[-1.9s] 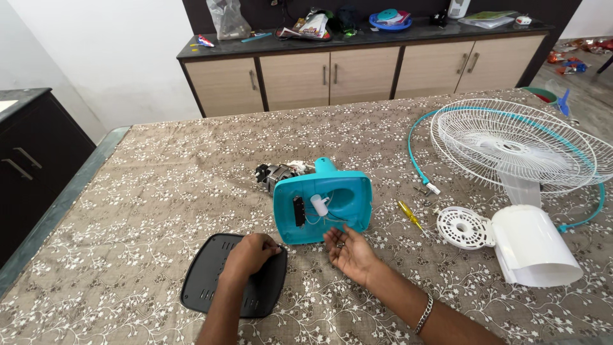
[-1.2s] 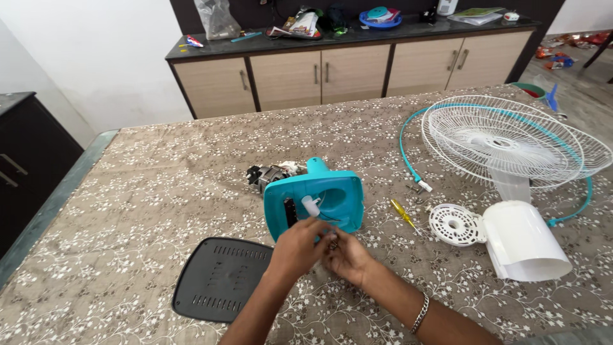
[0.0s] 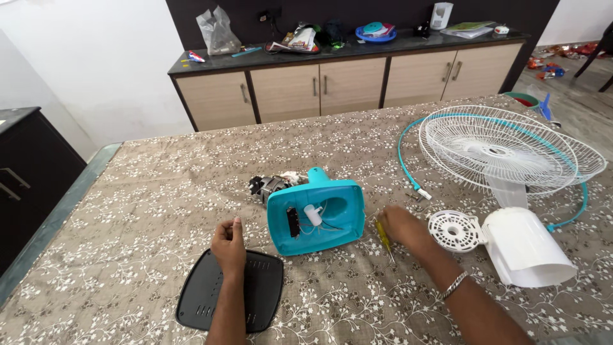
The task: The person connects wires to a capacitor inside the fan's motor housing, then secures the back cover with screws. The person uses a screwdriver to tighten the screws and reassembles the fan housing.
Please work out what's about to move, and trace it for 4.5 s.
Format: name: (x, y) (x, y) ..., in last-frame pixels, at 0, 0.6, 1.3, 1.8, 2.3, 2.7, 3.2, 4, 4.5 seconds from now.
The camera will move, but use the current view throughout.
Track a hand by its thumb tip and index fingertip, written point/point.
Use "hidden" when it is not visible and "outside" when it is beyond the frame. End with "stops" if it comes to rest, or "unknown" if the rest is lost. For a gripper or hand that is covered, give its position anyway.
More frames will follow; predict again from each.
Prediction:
black plastic base cover: (230, 290) (230, 290) (236, 288) (231, 288) (203, 272) (261, 243) (312, 246) (331, 223) (314, 223)
left hand: (237, 220)/(237, 226) (243, 221)/(242, 225) (214, 256)/(196, 252) (192, 268)/(190, 267) (166, 245)/(166, 237) (201, 235)/(192, 220) (267, 259)/(266, 269) (284, 228)/(280, 219) (269, 231)/(267, 222)
right hand: (381, 214)/(390, 223) (385, 210)/(385, 208) (370, 218)/(371, 214) (327, 274)/(329, 267) (327, 268)/(329, 266) (350, 228)/(322, 264) (341, 237)/(328, 234) (376, 207)/(377, 199) (365, 212)/(365, 202)

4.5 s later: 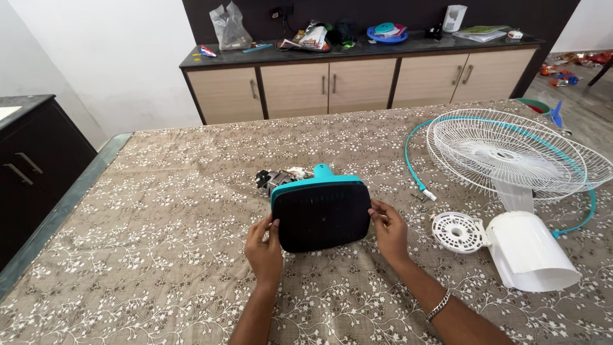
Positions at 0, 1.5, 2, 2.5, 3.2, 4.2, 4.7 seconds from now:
teal fan base with motor: (321, 183) (321, 183) (321, 183) (330, 175) (329, 172) (320, 174) (318, 177)
left hand: (276, 224)/(274, 215) (277, 219)/(275, 208) (282, 212)/(273, 194) (285, 209)/(273, 188) (285, 207)/(276, 187) (290, 212)/(286, 197) (290, 213)/(288, 198)
right hand: (371, 210)/(371, 200) (372, 210)/(373, 203) (371, 213)/(372, 204) (366, 214)/(372, 199) (371, 189)/(360, 190) (400, 213)/(402, 208) (394, 210)/(398, 208)

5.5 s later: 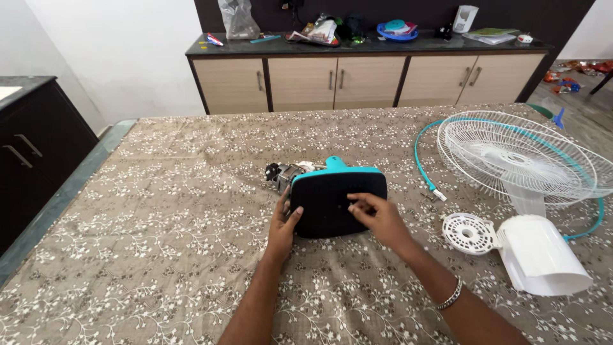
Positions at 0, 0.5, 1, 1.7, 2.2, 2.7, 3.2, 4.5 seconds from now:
small metal screw: (349, 201) (327, 204) (318, 198) hidden hidden hidden hidden hidden
left hand: (301, 208)/(289, 186) (301, 210)/(288, 187) (295, 188)/(298, 177) (297, 202)/(282, 194) (296, 213)/(291, 204) (298, 212)/(294, 204) (299, 208)/(294, 200) (300, 207)/(296, 199)
right hand: (351, 210)/(349, 197) (331, 209)/(328, 202) (321, 202)/(319, 196) (367, 189)/(363, 188) (393, 200)/(390, 196) (384, 207)/(386, 197) (387, 197)/(390, 191) (386, 195)/(388, 187)

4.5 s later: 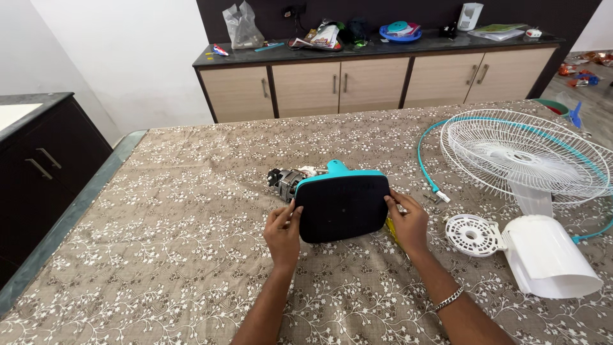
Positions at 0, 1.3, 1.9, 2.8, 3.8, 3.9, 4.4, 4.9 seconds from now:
small metal screw: hidden hidden hidden hidden (357, 195) (340, 199) (307, 195) (300, 196)
left hand: (301, 212)/(298, 205) (289, 204)/(297, 199) (290, 207)/(297, 201) (322, 208)/(301, 189) (311, 198)/(300, 187) (314, 199)/(300, 187) (319, 206)/(297, 186) (318, 210)/(298, 186)
right hand: (387, 199)/(389, 190) (383, 185)/(374, 203) (379, 185)/(375, 197) (385, 187)/(380, 200) (364, 197)/(359, 192) (345, 202)/(342, 197) (314, 197)/(311, 193) (302, 197)/(311, 198)

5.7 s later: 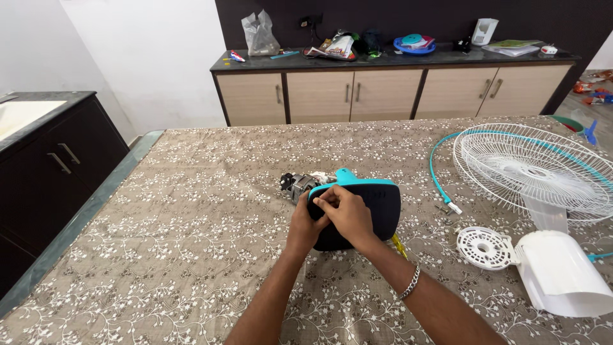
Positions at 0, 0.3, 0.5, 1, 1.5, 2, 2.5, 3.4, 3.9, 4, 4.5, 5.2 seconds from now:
yellow screwdriver: (399, 246) (399, 246) (399, 246) (400, 244) (415, 209) (326, 219) (324, 217) (326, 216) (317, 211) (320, 211) stops
right hand: (315, 201)/(324, 202) (324, 204)/(333, 202) (381, 198)/(388, 206) (394, 244)/(397, 231) (410, 207)/(414, 206) (327, 226)/(330, 217) (327, 222)/(334, 215) (327, 222)/(335, 218) (327, 231)/(319, 217) (324, 229)/(316, 217) (332, 232)/(323, 224) (334, 224)/(327, 211)

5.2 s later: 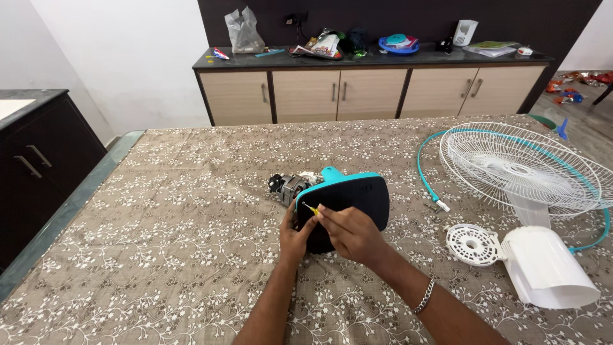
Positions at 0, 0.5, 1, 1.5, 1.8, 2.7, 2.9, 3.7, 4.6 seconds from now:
right hand: (327, 226)/(320, 213) (324, 235)/(313, 226) (321, 237)/(314, 230) (318, 238)/(310, 235) (316, 243)/(306, 238) (322, 235)/(315, 226) (324, 235)/(316, 221) (318, 233)/(308, 222) (318, 232)/(307, 225)

